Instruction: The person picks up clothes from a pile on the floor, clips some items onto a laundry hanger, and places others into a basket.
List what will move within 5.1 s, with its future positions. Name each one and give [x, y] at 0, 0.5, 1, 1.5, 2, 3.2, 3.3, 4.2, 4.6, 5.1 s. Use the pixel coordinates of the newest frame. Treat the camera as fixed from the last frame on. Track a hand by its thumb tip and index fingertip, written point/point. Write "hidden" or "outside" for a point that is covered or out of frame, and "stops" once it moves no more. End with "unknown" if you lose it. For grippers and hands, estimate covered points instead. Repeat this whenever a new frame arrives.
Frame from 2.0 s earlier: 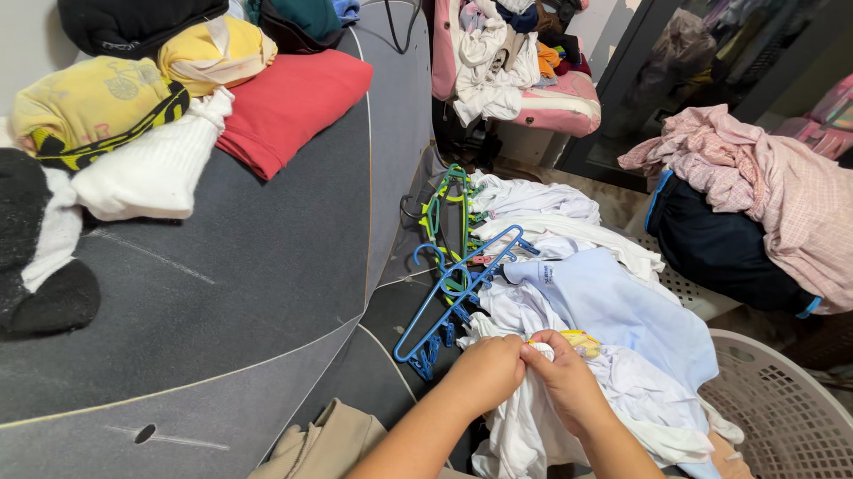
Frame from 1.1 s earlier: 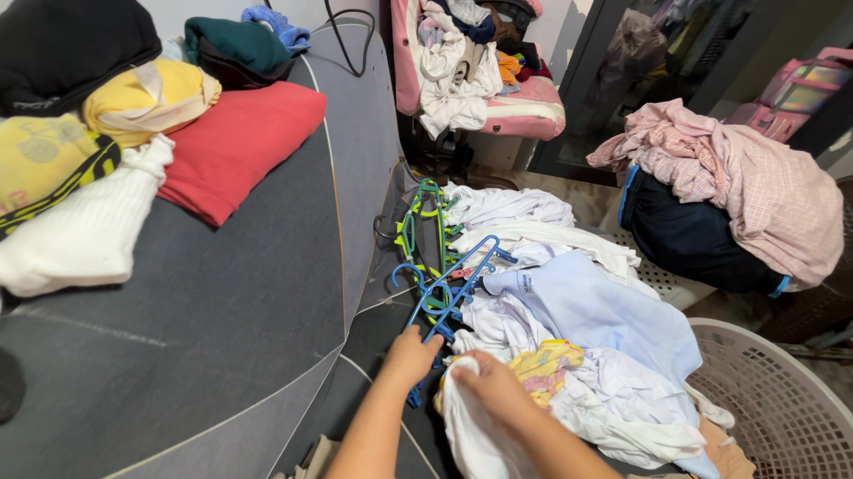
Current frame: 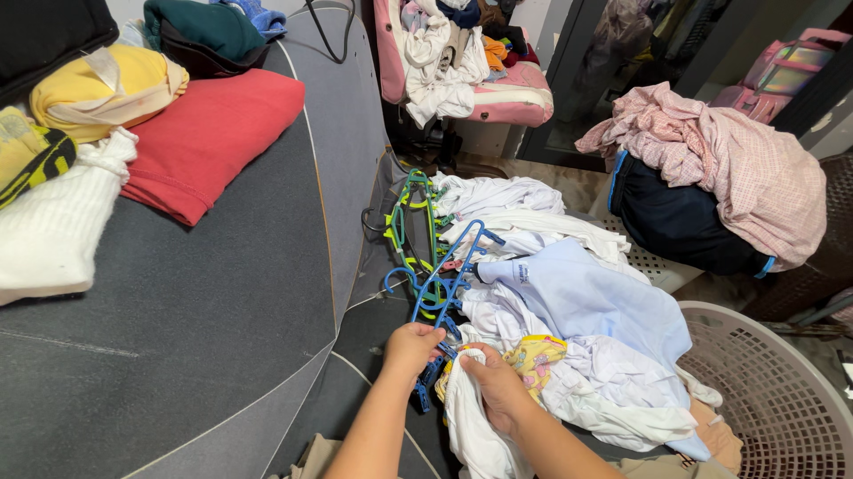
blue clip hanger: [441, 293] [442, 289] [420, 300] [405, 275] stops
white and yellow-trimmed clothes set: [500, 392] [500, 392] [482, 365] stops
peach shorts: [713, 436] [713, 436] [713, 436] [713, 436] [696, 426] [842, 399] [819, 398] outside [774, 360] [774, 360]
plaid shorts: hidden hidden hidden hidden hidden [820, 360] [776, 359] [717, 382] stops
left hand: [443, 331]/[440, 334] [444, 333]/[439, 333] [441, 332]/[421, 316] [596, 395]/[602, 341] [593, 385]/[585, 336] [608, 386]/[587, 340] [607, 385]/[587, 340] [591, 382]/[576, 338] [591, 382]/[586, 335] [588, 382]/[584, 335]
right hand: [462, 359]/[460, 349] [462, 355]/[457, 346] [488, 360]/[486, 334] [717, 401]/[707, 396] [631, 415]/[652, 379] outside outside/[846, 387] outside [681, 392]/[676, 369] [671, 423]/[653, 389]

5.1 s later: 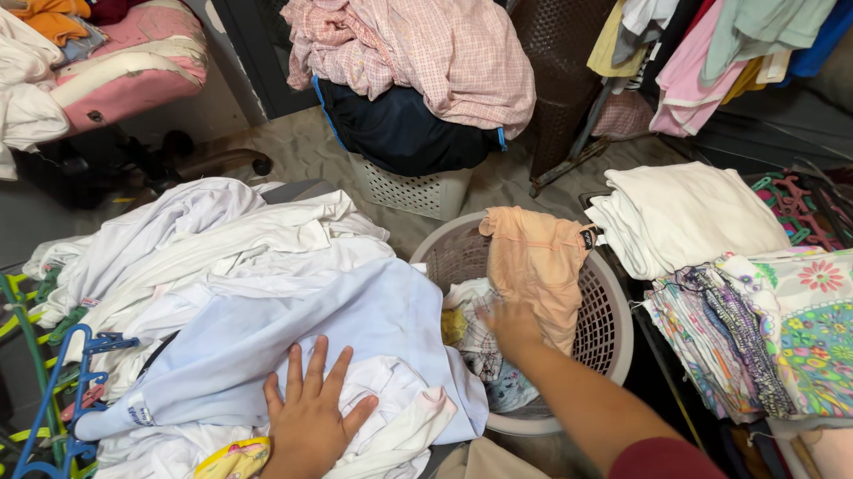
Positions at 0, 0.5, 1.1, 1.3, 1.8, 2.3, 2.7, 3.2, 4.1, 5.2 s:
plaid shorts: [477, 333] [503, 297] [492, 291] [501, 282] [490, 296] [547, 328] hidden outside [395, 417] outside
white top with pink trim: hidden hidden hidden hidden hidden [486, 274] [370, 303] outside [288, 373] [256, 390]
left hand: [371, 402]/[346, 347] [372, 398]/[348, 344] [369, 401]/[346, 346] [369, 399]/[346, 344] [371, 399]/[346, 345] [377, 393]/[351, 341] [396, 421]/[347, 343] [86, 442]/[127, 406] [284, 386]/[264, 357] [208, 423]/[203, 394]
right hand: [512, 341]/[490, 312] [521, 317]/[526, 307] [512, 286]/[501, 269] [515, 273]/[493, 255] [502, 325]/[501, 324] [528, 248]/[523, 244] [467, 138]/[426, 159] [453, 307]/[438, 269] [506, 321]/[506, 317] [504, 330]/[495, 281]

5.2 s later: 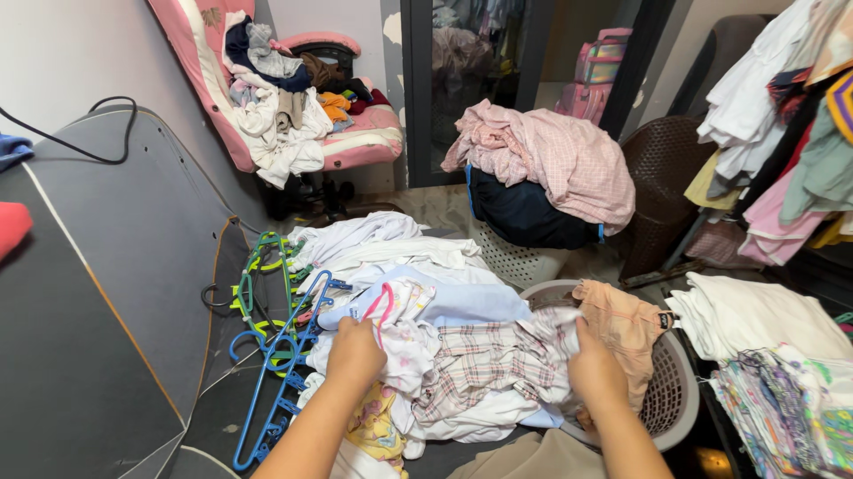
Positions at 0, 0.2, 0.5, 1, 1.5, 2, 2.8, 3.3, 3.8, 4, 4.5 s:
blue clip hanger: [284, 366] [284, 366] [284, 366] [284, 366] [284, 366] [284, 366] [284, 366] [284, 366] [284, 366] [284, 366] [313, 346]
plaid shorts: [493, 362] [512, 344] [596, 359] [556, 344] [537, 382] [525, 418] [481, 436] [466, 430] [474, 429] [469, 431] [449, 426]
white top with pink trim: [403, 339] [405, 343] [428, 357] [483, 420] [426, 409] [455, 422] [425, 426] [404, 433] [417, 425] [410, 431] outside
left hand: [372, 347]/[371, 331] [382, 338]/[379, 328] [408, 316]/[416, 306] [504, 353]/[505, 327] [448, 318]/[450, 321] [441, 346]/[438, 321] [430, 377]/[421, 328] [420, 383]/[418, 363] [430, 380]/[422, 381] [421, 380]/[412, 369] [284, 400]/[281, 385]
right hand: [581, 355]/[579, 318] [609, 302]/[600, 260] [663, 252]/[643, 198] [588, 279]/[549, 235] [556, 282]/[547, 266] [461, 372]/[450, 335] [452, 384]/[448, 328] [421, 372]/[427, 375] [440, 375]/[443, 374] [427, 370]/[424, 370] [296, 423]/[300, 420]

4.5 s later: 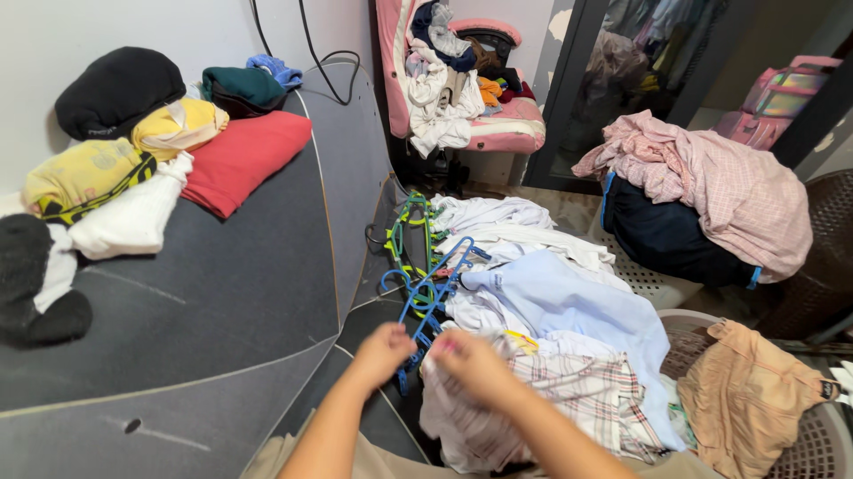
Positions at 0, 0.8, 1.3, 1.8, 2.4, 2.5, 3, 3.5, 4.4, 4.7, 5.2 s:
blue clip hanger: [429, 303] [438, 309] [437, 307] [437, 306] [435, 309] [434, 307] [435, 308] [432, 307] [419, 286] stops
plaid shorts: [573, 399] [571, 408] [571, 405] [567, 409] [568, 407] [567, 404] [567, 403] [563, 413] [580, 405] stops
light blue printed garment: hidden hidden hidden hidden hidden hidden hidden hidden [675, 433] [666, 448] [670, 441]
left hand: [411, 339]/[406, 326] [433, 364]/[429, 354] [434, 360]/[427, 345] [438, 354]/[428, 343] [431, 363]/[423, 353] [431, 361]/[422, 356] [431, 356]/[421, 355] [429, 358]/[418, 354] [581, 386]/[582, 341] [568, 387]/[568, 341] [554, 388]/[559, 343]
right hand: [436, 356]/[437, 355] [432, 385]/[437, 383] [436, 382]/[439, 378] [437, 384]/[443, 379] [445, 376]/[446, 370] [445, 374]/[445, 369] [444, 375]/[444, 372] [442, 366]/[440, 365] [691, 401]/[684, 403] [663, 417]/[661, 422] [653, 462]/[652, 455]

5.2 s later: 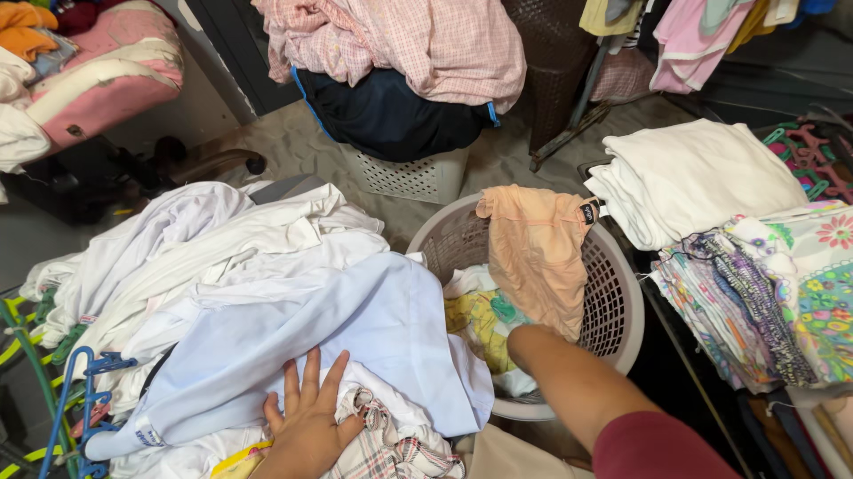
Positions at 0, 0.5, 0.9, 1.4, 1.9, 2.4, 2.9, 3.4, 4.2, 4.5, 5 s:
yellow patterned pants: [480, 326] [480, 326] [475, 311] [478, 312] [482, 314] [535, 407] hidden outside outside hidden hidden
small white top: [471, 281] [473, 307] [475, 329] [470, 315] [466, 301] [495, 205] [62, 472] outside outside outside outside
left hand: [360, 425]/[343, 358] [362, 427]/[344, 358] [364, 428]/[348, 359] [359, 427]/[345, 356] [364, 421]/[349, 355] [388, 423]/[353, 361] outside/[64, 434] outside [240, 399]/[221, 374] outside [215, 366]/[209, 351]
right hand: [515, 375]/[513, 362] [456, 308]/[453, 281] [493, 296]/[498, 277] [456, 319]/[451, 305] [471, 282]/[474, 273] [531, 139]/[506, 137] outside [331, 419]/[317, 383] outside [378, 403]/[390, 389] [327, 460]/[325, 423]

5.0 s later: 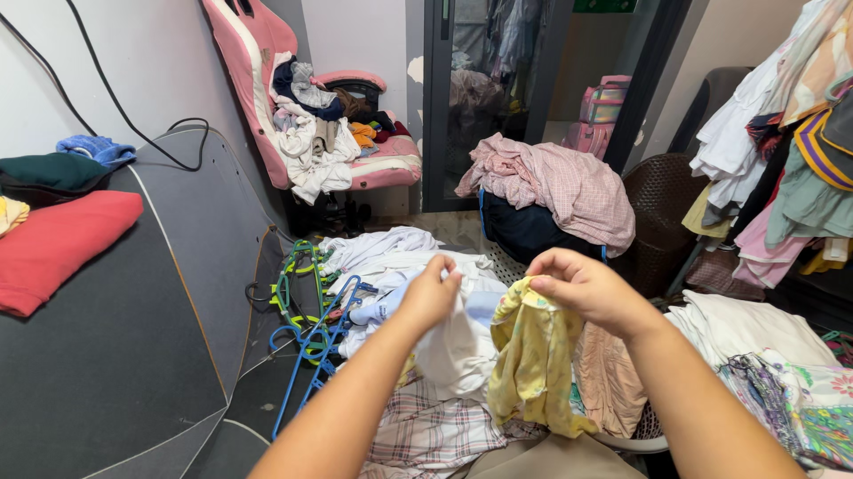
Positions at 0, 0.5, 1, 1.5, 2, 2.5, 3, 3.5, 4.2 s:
blue clip hanger: [317, 349] [317, 349] [317, 349] [317, 349] [317, 349] [344, 330] [351, 330] [344, 346] [340, 341]
yellow patterned pants: [536, 359] [508, 390] [503, 399] [485, 402] [442, 360] [435, 407] [444, 416] stops
small white top: [456, 346] [456, 365] [475, 342] [458, 340] [396, 379] [433, 365] [437, 377] stops
left hand: [460, 274]/[453, 271] [471, 297]/[483, 288] [488, 357]/[482, 322] [466, 353]/[467, 323] [405, 297]/[406, 300] [333, 402]/[313, 376] [338, 408]/[330, 383] [338, 402]/[330, 408] [331, 393]/[329, 395]
right hand: [534, 284]/[529, 281] [485, 329]/[482, 315] [493, 327]/[500, 318] [482, 351]/[472, 346] [417, 295]/[406, 287] [333, 401]/[330, 400] [340, 436]/[338, 437] [343, 428]/[339, 427] [342, 436]/[343, 433]

